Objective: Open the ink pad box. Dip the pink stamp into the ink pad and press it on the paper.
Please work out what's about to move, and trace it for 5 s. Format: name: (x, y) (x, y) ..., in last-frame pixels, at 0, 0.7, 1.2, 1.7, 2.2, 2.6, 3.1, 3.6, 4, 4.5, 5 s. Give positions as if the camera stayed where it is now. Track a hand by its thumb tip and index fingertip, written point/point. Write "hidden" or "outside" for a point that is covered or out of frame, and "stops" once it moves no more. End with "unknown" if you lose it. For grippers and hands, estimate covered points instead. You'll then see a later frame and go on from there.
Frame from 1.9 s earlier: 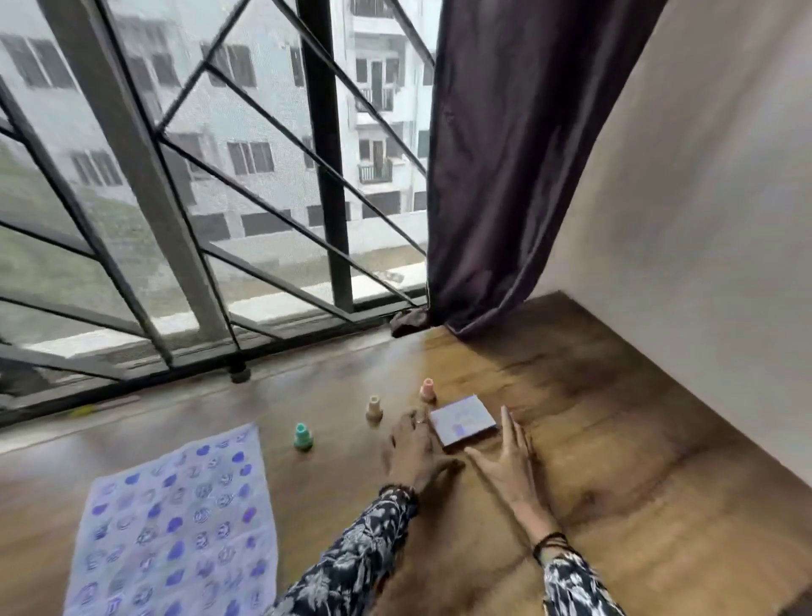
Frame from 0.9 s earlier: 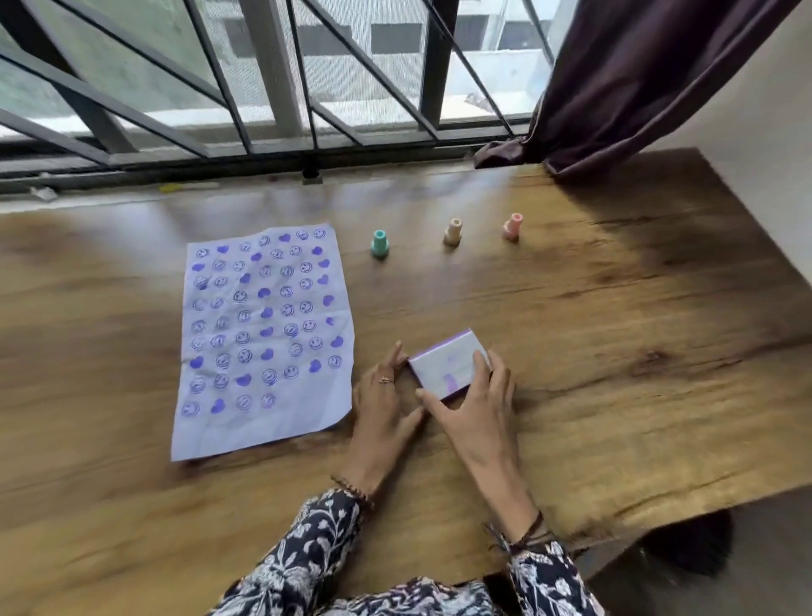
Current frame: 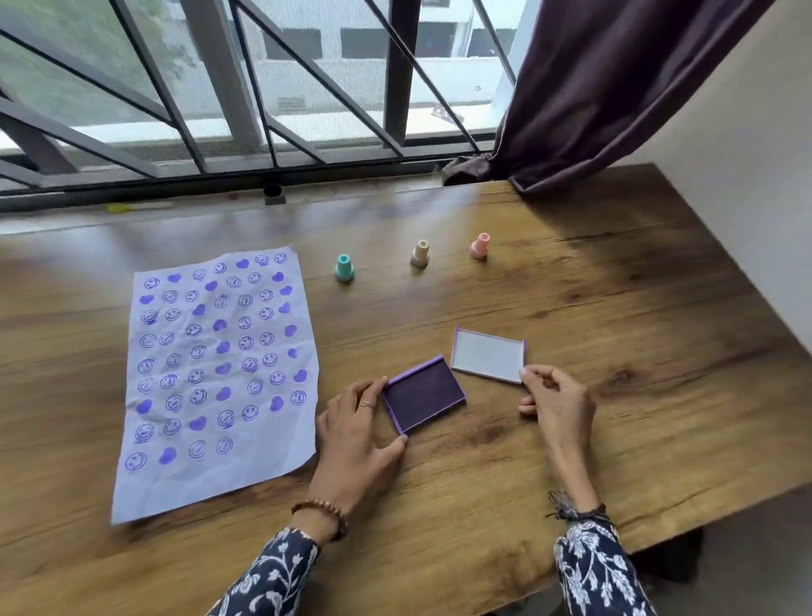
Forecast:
pink stamp: (480, 246) (480, 246) (460, 320) (465, 347) (453, 385) (429, 395) (430, 388) (256, 444) (223, 426) (300, 423) (437, 370)
yellow smiley stamp cap: hidden hidden hidden (418, 341) (386, 359) stops
left hand: (409, 432)/(390, 371) (465, 273)/(465, 271) (456, 319)/(457, 308) (423, 341)/(427, 329) (398, 383)/(377, 330) (410, 428)/(387, 368) (409, 429)/(385, 366) (146, 469)/(134, 402) (140, 481)/(127, 404) (150, 464)/(137, 399) (374, 357)/(382, 337)
right hand: (524, 372)/(522, 371) (474, 248)/(476, 237) (462, 312)/(459, 320) (469, 331)/(461, 348) (455, 377)/(449, 381) (426, 388)/(428, 397) (429, 384)/(432, 386) (246, 446)/(257, 452) (227, 414)/(237, 415) (288, 419)/(290, 423) (432, 365)/(429, 364)

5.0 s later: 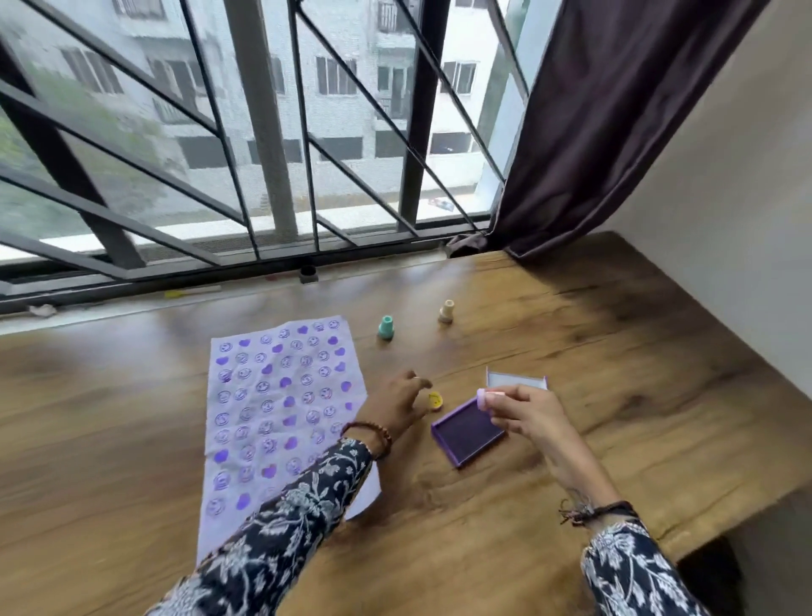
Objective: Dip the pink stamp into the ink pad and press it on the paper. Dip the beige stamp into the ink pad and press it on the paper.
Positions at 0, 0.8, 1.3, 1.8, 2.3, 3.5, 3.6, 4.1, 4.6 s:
pink stamp: (488, 400) (473, 362) (480, 355) (497, 300) stops
beige stamp: (447, 311) (447, 311) (447, 311) (447, 311) (455, 322) (475, 412) (476, 413) (485, 420) (477, 430)
yellow smiley stamp cap: (434, 400) (459, 366) (466, 359) hidden hidden hidden hidden hidden hidden
orange stamp cap: hidden hidden hidden hidden hidden (451, 424) (434, 424) (406, 416) (411, 423)
left hand: (426, 398)/(429, 382) (464, 368)/(470, 377) (467, 359)/(474, 366) (458, 319)/(439, 300) (458, 335)/(458, 319) (458, 440)/(464, 420) (441, 437)/(444, 419) (439, 449)/(416, 411) (463, 456)/(440, 412)
right hand: (484, 395)/(480, 396) (479, 368)/(480, 357) (484, 354)/(480, 345) (495, 299)/(493, 285) (485, 310)/(485, 295) (484, 394)/(469, 412) (488, 399)/(477, 411) (481, 419)/(482, 416) (472, 421)/(472, 422)

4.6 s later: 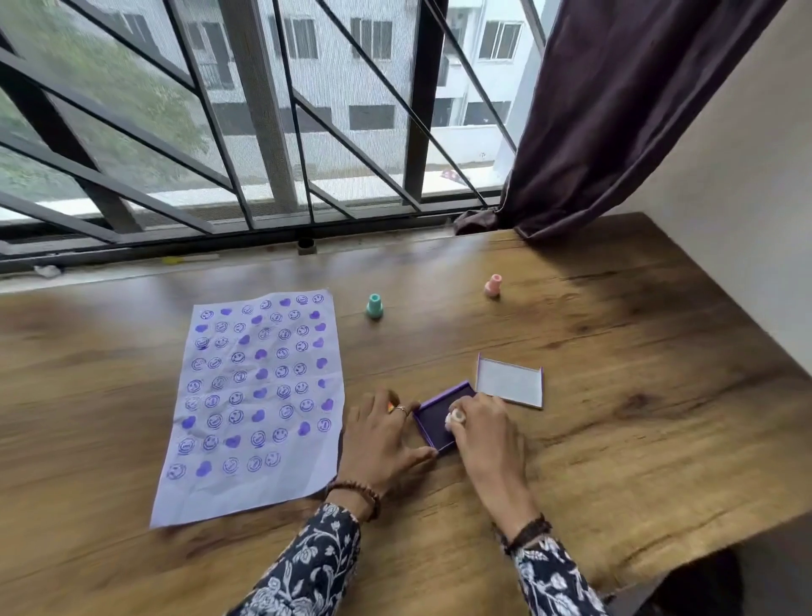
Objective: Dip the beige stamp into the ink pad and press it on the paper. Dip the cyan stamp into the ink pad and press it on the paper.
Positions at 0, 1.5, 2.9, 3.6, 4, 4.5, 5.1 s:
beige stamp: (455, 418) (300, 450) (427, 373) (432, 322) (442, 292) stops
cyan stamp: (374, 305) (374, 305) (374, 305) (374, 305) (374, 305) (419, 337) (468, 375)
orange stamp cap: (391, 408) (391, 408) (412, 373) hidden hidden hidden hidden
left hand: (438, 444)/(421, 397) (232, 482)/(230, 428) (406, 372)/(415, 378) (411, 336)/(413, 330) (385, 324)/(365, 303) (418, 349)/(415, 329) (407, 389)/(409, 361)
right hand: (450, 409)/(452, 410) (293, 444)/(303, 442) (430, 382)/(429, 365) (435, 322)/(430, 320) (441, 289)/(441, 264) (411, 345)/(407, 316) (477, 367)/(465, 375)

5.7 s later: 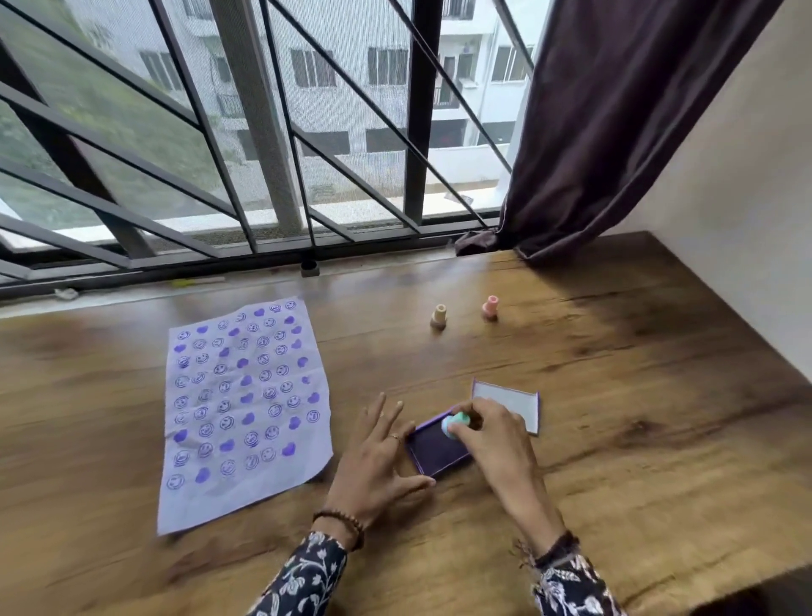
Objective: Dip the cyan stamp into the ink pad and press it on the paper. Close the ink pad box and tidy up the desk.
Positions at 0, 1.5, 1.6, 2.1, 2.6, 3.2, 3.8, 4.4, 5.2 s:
cyan stamp: (455, 423) (302, 443) (302, 443) (305, 440) (410, 416) (412, 398) (397, 352) (370, 319) (370, 324)
yellow-green stamp cap: hidden (368, 419) (368, 419) (368, 419) (371, 420) (399, 399) hidden hidden hidden
left hand: (435, 476)/(414, 411) (255, 473)/(243, 416) (254, 472)/(242, 416) (254, 473)/(242, 417) (358, 416)/(366, 392) (392, 395)/(399, 395) (384, 358)/(393, 350) (366, 326)/(361, 316) (442, 484)/(411, 411)
right hand: (452, 422)/(451, 411) (302, 442)/(305, 423) (303, 441)/(305, 422) (313, 439)/(312, 431) (408, 419)/(406, 409) (415, 406)/(413, 388) (402, 344)/(396, 341) (374, 323)/(374, 305) (515, 427)/(516, 428)

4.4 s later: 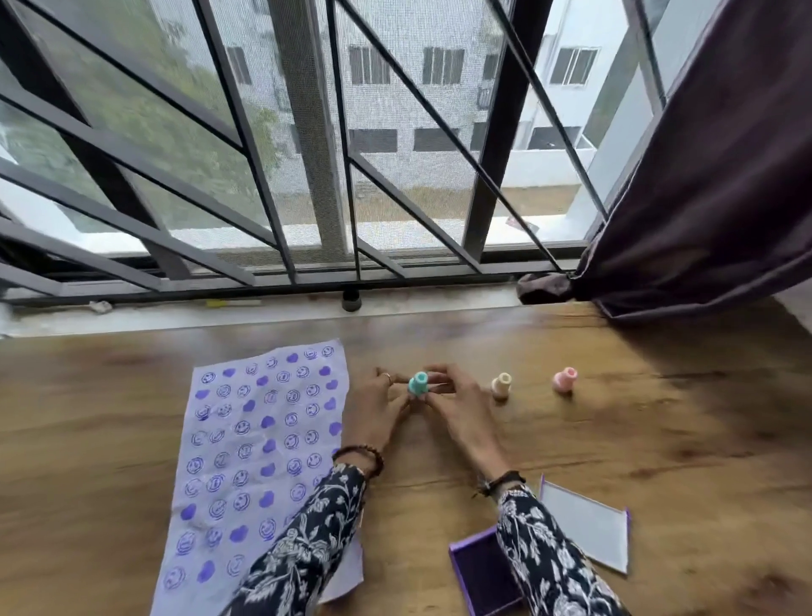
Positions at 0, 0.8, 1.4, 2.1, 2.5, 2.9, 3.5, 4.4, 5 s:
purple ink pad base: (482, 573) (482, 573) (485, 570) (467, 546) (466, 546) (466, 550) (468, 544) (467, 539) (480, 566)
white ink pad lid: (587, 525) (579, 519) (555, 506) (496, 580) (489, 578) (482, 586) (481, 575) (480, 566) (481, 559)
left hand: (413, 390)/(407, 376) outside/(464, 522) outside/(443, 537) outside/(433, 534) (424, 589)/(429, 532) (399, 583)/(428, 535) (399, 585)/(430, 537) (397, 585)/(429, 536) (405, 595)/(420, 564)
right hand: (423, 392)/(425, 368) (599, 563)/(602, 567) (602, 556)/(599, 558) outside outside/(496, 563) outside/(493, 560) outside/(493, 548) (460, 606)/(492, 532) (511, 572)/(516, 536)

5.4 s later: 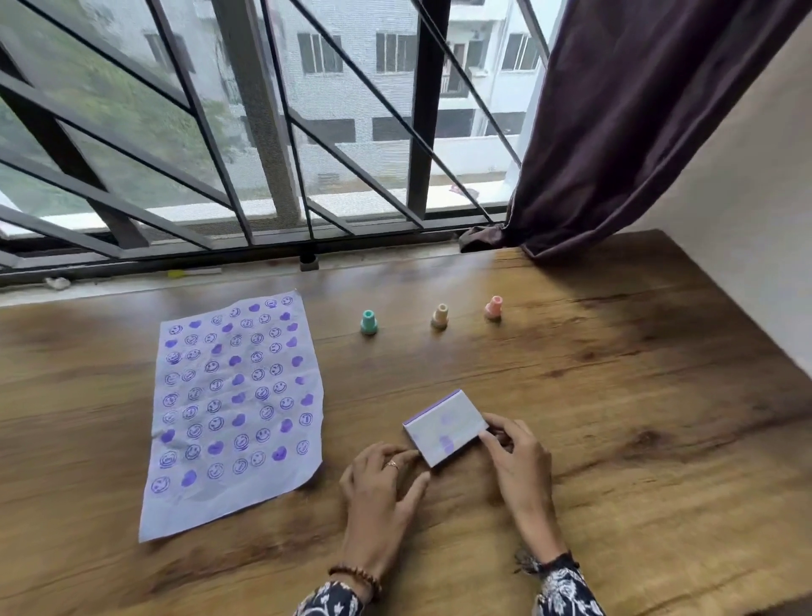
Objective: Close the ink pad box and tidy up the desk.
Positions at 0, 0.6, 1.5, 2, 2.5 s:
purple ink pad base: (445, 432) (528, 355) (529, 370) stops
white ink pad lid: (445, 428) (527, 347) stops
paper sheet with purple prints: (235, 406) (235, 406) (244, 402) (279, 411) (280, 415)
left hand: (427, 469)/(421, 447) (512, 378)/(501, 351) (190, 516)/(182, 479) (209, 533)/(203, 489) (207, 529)/(204, 479)
right hand: (481, 433)/(478, 416) (559, 364)/(557, 353) (308, 460)/(310, 434) (340, 502)/(344, 470) (331, 491)/(342, 459)

